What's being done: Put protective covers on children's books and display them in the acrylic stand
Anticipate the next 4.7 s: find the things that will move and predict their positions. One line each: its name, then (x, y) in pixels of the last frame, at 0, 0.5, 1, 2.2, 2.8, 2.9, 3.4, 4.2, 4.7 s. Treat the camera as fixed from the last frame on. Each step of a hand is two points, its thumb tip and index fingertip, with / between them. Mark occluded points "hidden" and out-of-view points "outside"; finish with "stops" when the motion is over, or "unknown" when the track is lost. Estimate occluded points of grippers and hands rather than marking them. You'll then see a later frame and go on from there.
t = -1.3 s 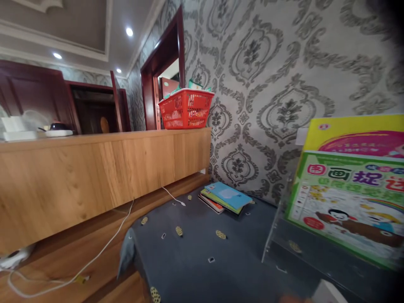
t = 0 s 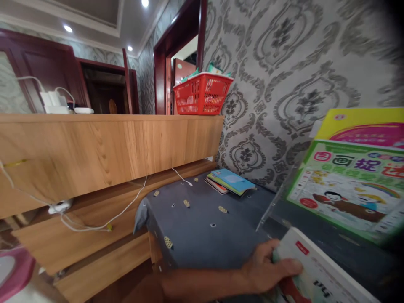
white 西游记 picture book: (319, 282) (306, 262) outside outside (322, 275) (321, 253) (394, 158) (369, 178) (362, 177)
left hand: (303, 267)/(299, 259) (301, 263)/(287, 252) (308, 262)/(309, 262) (288, 251)/(282, 257) (279, 233)/(273, 237) (282, 217)/(276, 221) (319, 147)/(314, 151) (312, 160)/(307, 162) (310, 160)/(307, 163)

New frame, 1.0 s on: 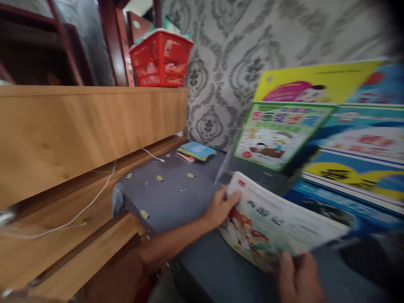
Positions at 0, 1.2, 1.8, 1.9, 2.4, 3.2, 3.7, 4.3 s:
white 西游记 picture book: (268, 229) (250, 215) (248, 200) (248, 187) (291, 108) (279, 127) (276, 127) (269, 133)
left hand: (241, 193)/(244, 193) (231, 190)/(228, 195) (227, 179)/(224, 184) (229, 168)/(226, 172) (253, 105)/(251, 109) (250, 118)/(248, 121) (249, 119)/(247, 122) (246, 122)/(244, 125)
right hand: (280, 250)/(278, 244) (298, 221)/(289, 216) (288, 203)/(284, 202) (290, 189)/(288, 189) (347, 102)/(351, 102) (326, 119)/(330, 110) (322, 124)/(321, 119) (320, 128)/(326, 97)

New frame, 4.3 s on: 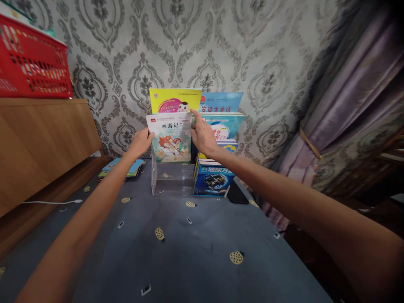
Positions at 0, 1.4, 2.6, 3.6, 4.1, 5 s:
book with light blue back and girl on front cover: (118, 165) (118, 165) (118, 165) (118, 165) (118, 165) (129, 169)
left hand: (152, 133)/(152, 136) (153, 130)/(154, 133) (154, 136)/(152, 136) (151, 185)/(154, 183) (139, 175)/(131, 165) (130, 178)/(130, 176)
right hand: (193, 131)/(188, 111) (195, 132)/(192, 120) (194, 139)/(193, 121) (183, 224)/(177, 213) (183, 223)/(175, 220) (182, 224)/(175, 221)

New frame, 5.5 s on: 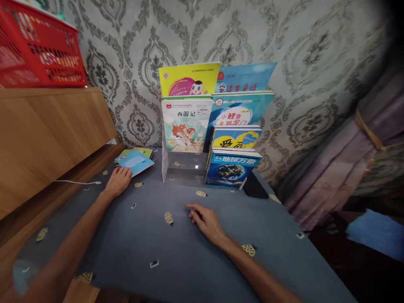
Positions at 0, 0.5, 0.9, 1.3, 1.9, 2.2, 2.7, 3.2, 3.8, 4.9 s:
book with light blue back and girl on front cover: (134, 162) (134, 165) (133, 179) (139, 193) (147, 199) (164, 210) (196, 226) (196, 225) (196, 225) (227, 240)
left hand: (130, 175)/(133, 173) (127, 180)/(136, 167) (123, 194)/(136, 181) (143, 211)/(147, 199) (137, 194)/(135, 185) (153, 203)/(151, 195) (179, 210)/(184, 203) (178, 210)/(182, 202) (178, 210)/(180, 205) (209, 231)/(216, 228)
right hand: (191, 211)/(184, 208) (192, 211)/(184, 208) (191, 212)/(183, 209) (192, 212)/(184, 210) (192, 213)/(183, 210) (189, 218)/(182, 214) (184, 229)/(179, 212) (206, 218)/(206, 202) (210, 216)/(206, 205) (257, 268)/(251, 263)

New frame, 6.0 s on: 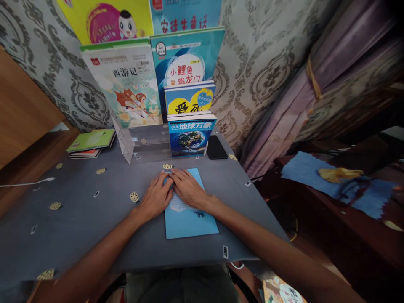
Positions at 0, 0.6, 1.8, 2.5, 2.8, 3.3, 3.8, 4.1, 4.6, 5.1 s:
book with light blue back and girl on front cover: (189, 203) (189, 203) (189, 203) (189, 203) (189, 203) (189, 203) (185, 202) (184, 204) (185, 229) (184, 229)
left hand: (171, 189)/(175, 181) (170, 189)/(175, 180) (201, 208)/(210, 202) (206, 233)/(215, 223) (177, 192)/(178, 181) (169, 186)/(169, 176) (168, 188)/(170, 178) (163, 204)/(170, 193) (170, 257)/(171, 220) (162, 250)/(173, 226)
right hand: (174, 185)/(166, 176) (195, 179)/(189, 172) (199, 168)/(192, 169) (197, 172)/(191, 169) (196, 175)/(190, 170) (199, 185)/(193, 184) (213, 227)/(205, 223) (208, 242)/(201, 231) (220, 275)/(204, 267) (216, 260)/(202, 255)

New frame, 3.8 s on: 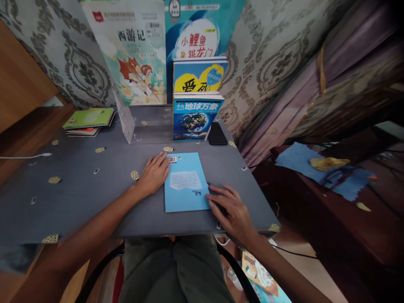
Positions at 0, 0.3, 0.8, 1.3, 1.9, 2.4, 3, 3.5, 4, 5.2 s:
book with light blue back and girl on front cover: (186, 181) (185, 182) (185, 203) (186, 200) (186, 164) (179, 175) (180, 179) stops
left hand: (169, 168)/(171, 159) (164, 182)/(171, 173) (170, 226)/(172, 195) (163, 220)/(175, 199) (160, 158)/(163, 167) (165, 162)/(161, 157) (160, 165)/(161, 158) (160, 167)/(162, 162) (160, 166)/(164, 160) (189, 210)/(199, 196)
right hand: (211, 202)/(204, 199) (206, 215)/(200, 205) (214, 240)/(202, 233) (216, 224)/(205, 218) (201, 171)/(200, 174) (189, 169)/(191, 172) (193, 170)/(190, 165) (164, 165)/(154, 156) (195, 156)/(187, 151) (192, 160)/(186, 152)

